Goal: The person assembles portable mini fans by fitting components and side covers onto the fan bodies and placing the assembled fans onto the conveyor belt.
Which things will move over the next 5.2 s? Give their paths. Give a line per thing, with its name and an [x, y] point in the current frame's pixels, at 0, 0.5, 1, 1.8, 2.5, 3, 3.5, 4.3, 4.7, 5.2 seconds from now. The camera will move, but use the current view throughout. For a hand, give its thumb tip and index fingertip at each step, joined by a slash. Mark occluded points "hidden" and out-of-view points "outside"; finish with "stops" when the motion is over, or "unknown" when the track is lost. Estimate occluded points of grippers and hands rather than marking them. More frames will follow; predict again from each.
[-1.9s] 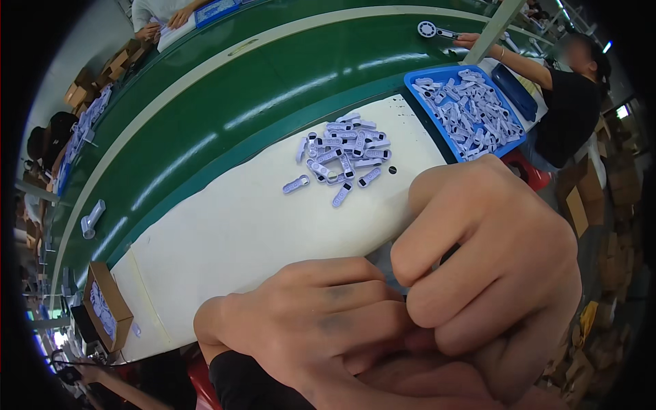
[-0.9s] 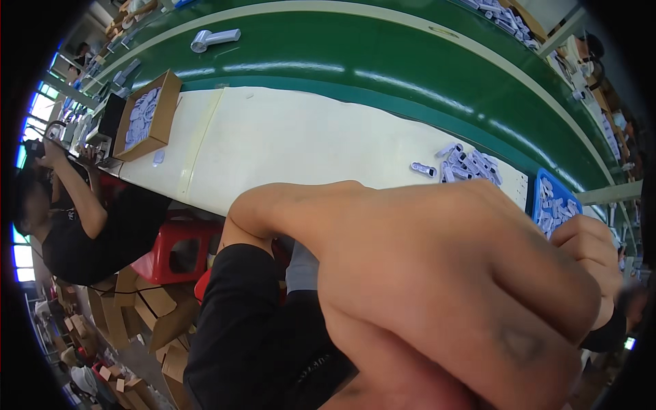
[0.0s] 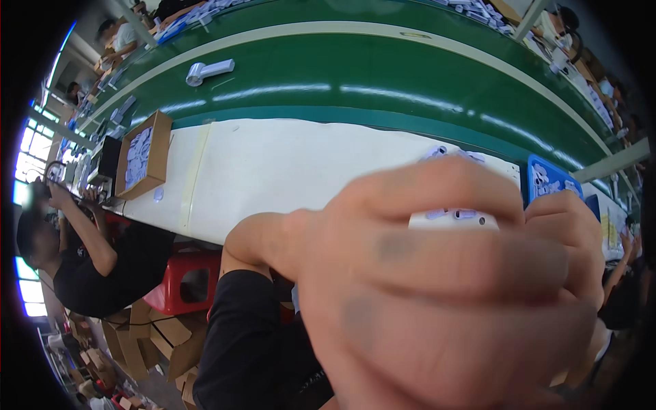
lavender mini fan: [208, 72] [208, 72] [208, 72] [208, 72] [208, 72] [247, 62] [332, 136] [391, 93] [399, 109] [395, 112]
small lavender side cover: hidden hidden hidden hidden hidden [415, 154] [403, 136] [421, 102] [413, 119] [411, 119]
left hand: [502, 366]/[513, 322] [471, 375]/[501, 370] [454, 336]/[489, 334] [462, 313]/[493, 314] [310, 32]/[307, 13] [279, 65]/[283, 45] [320, 165]/[343, 163] [377, 89]/[387, 100] [383, 106]/[395, 115] [380, 105]/[398, 115]
right hand: [463, 318]/[517, 280] [471, 298]/[492, 282] [445, 263]/[456, 251] [431, 228]/[438, 215] [451, 112]/[456, 105] [424, 153]/[422, 148] [407, 141]/[405, 130] [419, 116]/[422, 103] [409, 125]/[413, 116] [418, 128]/[415, 114]

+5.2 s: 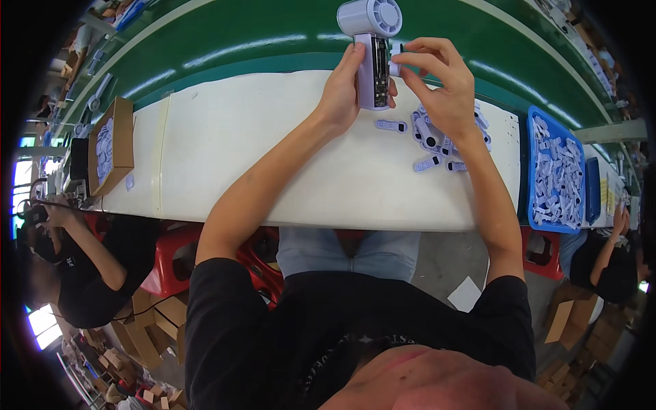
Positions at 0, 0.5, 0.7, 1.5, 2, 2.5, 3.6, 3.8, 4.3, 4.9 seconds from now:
lavender mini fan: [373, 49] [374, 50] [377, 53] [376, 53] [374, 57] [362, 54] [377, 45] [368, 42] [371, 44] [396, 45]
small lavender side cover: [396, 58] [399, 56] [409, 58] [397, 59] [395, 63] [376, 71] [379, 69] [381, 67] [385, 64] [423, 42]
left hand: [357, 45]/[380, 55] [366, 48]/[383, 54] [371, 50]/[385, 57] [373, 47]/[384, 54] [381, 53]/[382, 55] [386, 59]/[374, 56] [381, 58]/[381, 47] [381, 63]/[381, 52] [381, 64]/[376, 57] [367, 45]/[335, 19]
right hand: [405, 70]/[400, 53] [400, 65]/[401, 45] [402, 66]/[408, 42] [395, 70]/[403, 50] [391, 78]/[399, 56] [377, 88]/[386, 72] [379, 84]/[379, 53] [385, 79]/[387, 48] [389, 77]/[392, 48] [434, 42]/[391, 45]

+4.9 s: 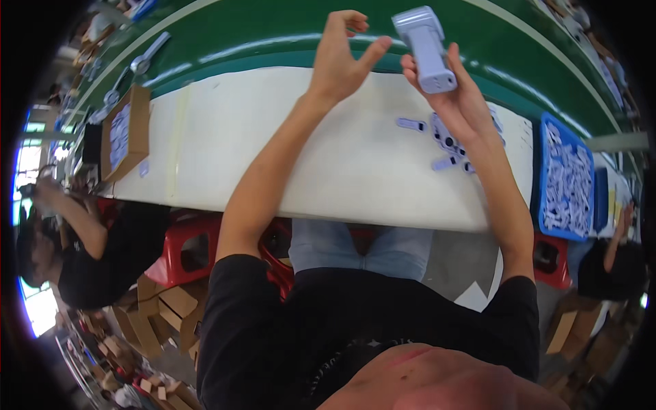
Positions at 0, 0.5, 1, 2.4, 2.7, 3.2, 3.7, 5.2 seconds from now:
lavender mini fan: [426, 49] [469, 42] [511, 49] [538, 76] stops
lavender mini fan: [150, 53] [150, 53] [150, 53] [150, 53] [150, 53] [150, 53] [189, 25] [412, 57]
small lavender side cover: [449, 48] [471, 39] [513, 56] [542, 85] hidden hidden hidden hidden
small lavender side cover: [412, 125] [412, 125] [412, 125] [415, 124] [417, 124] [420, 124] [417, 105] [425, 61]
left hand: [395, 47]/[365, 19] [408, 75]/[404, 63] [412, 95]/[410, 92] [413, 135]/[419, 120] [421, 128]/[422, 120] [211, 35]/[186, 30] [198, 15]/[176, 17] [402, 31]/[396, 31]
right hand: [459, 49]/[417, 49] [468, 48]/[468, 46] [511, 64]/[518, 61] [427, 82]/[430, 80] [424, 90]/[425, 88] [442, 106]/[441, 91] [421, 116]/[415, 101] [427, 65]/[431, 51]

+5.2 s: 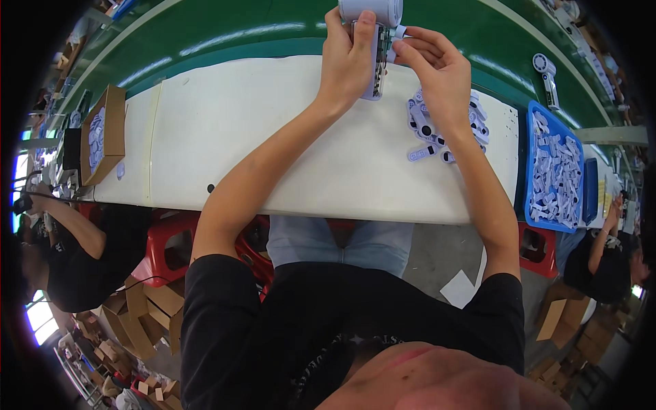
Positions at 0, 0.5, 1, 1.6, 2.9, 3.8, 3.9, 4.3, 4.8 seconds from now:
lavender mini fan: [371, 36] [371, 39] [369, 38] [367, 27] [384, 37] [380, 52] [381, 52] [383, 53] [399, 59]
small lavender side cover: [396, 43] [391, 46] [389, 50] [374, 39] hidden hidden hidden hidden hidden
left hand: [369, 13]/[364, 14] [370, 10]/[364, 11] [394, 20]/[368, 13] [368, 15]/[366, 10] [384, 49]/[385, 20] [377, 64]/[379, 37] [377, 64]/[380, 37] [381, 66]/[385, 39] [389, 71]/[389, 46]
right hand: [397, 46]/[402, 33] [391, 51]/[398, 36] [391, 57]/[394, 43] [379, 55]/[380, 41] [399, 53]/[395, 22] [393, 70]/[388, 38] [393, 70]/[389, 39] [398, 68]/[394, 37] [405, 74]/[399, 40]

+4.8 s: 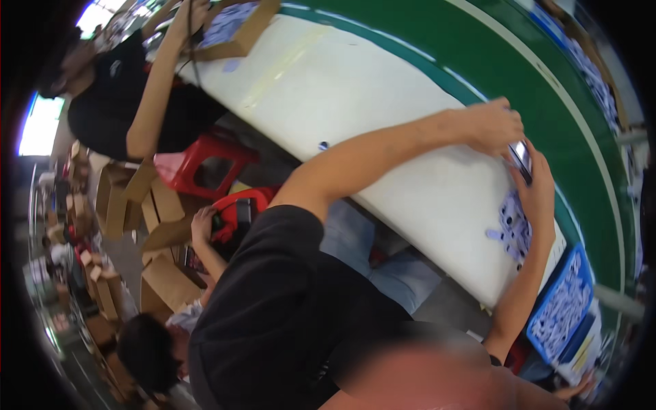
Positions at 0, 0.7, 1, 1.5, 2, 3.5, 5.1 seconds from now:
lavender mini fan: [520, 154] [523, 121] [568, 112] [569, 133] [569, 136] [591, 215] [591, 215]
lavender mini fan: hidden hidden hidden hidden hidden outside [528, 159]
left hand: [504, 156]/[514, 137] [543, 82]/[540, 76] [537, 89]/[528, 84] [523, 90]/[517, 85] [498, 87]/[491, 86] outside [510, 116]/[514, 124]
right hand: [514, 166]/[525, 139] [549, 138]/[558, 131] [577, 133]/[583, 143] [565, 142]/[575, 146] [567, 159]/[580, 159] [439, 199]/[448, 198] [513, 180]/[520, 158]

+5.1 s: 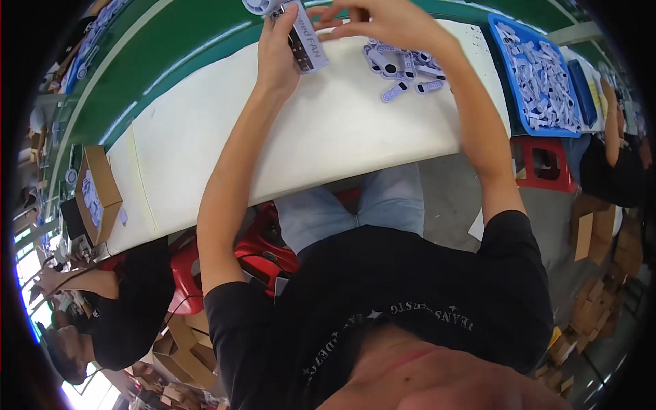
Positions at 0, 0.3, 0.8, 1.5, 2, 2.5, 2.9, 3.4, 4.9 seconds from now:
lavender mini fan: [292, 26] [291, 32] [282, 32] [294, 26] [300, 32] [315, 38] [319, 40] outside [279, 4]
small lavender side cover: [373, 57] [368, 59] [337, 82] [313, 59] [310, 11] [318, 23] [320, 26] hidden [300, 19]
left hand: [287, 5]/[306, 3] [268, 12]/[307, 20] [248, 14]/[282, 8] [256, 7]/[268, 1] [272, 7]/outside [291, 3]/outside [299, 6]/[298, 2] [332, 6]/outside [293, 15]/[293, 7]
right hand: [352, 40]/[340, 18] [379, 70]/[386, 57] [341, 76]/[332, 71] [317, 72]/[320, 58] [317, 12]/outside [323, 13]/outside [325, 19]/[325, 8] [337, 17]/[334, 10] [314, 29]/outside

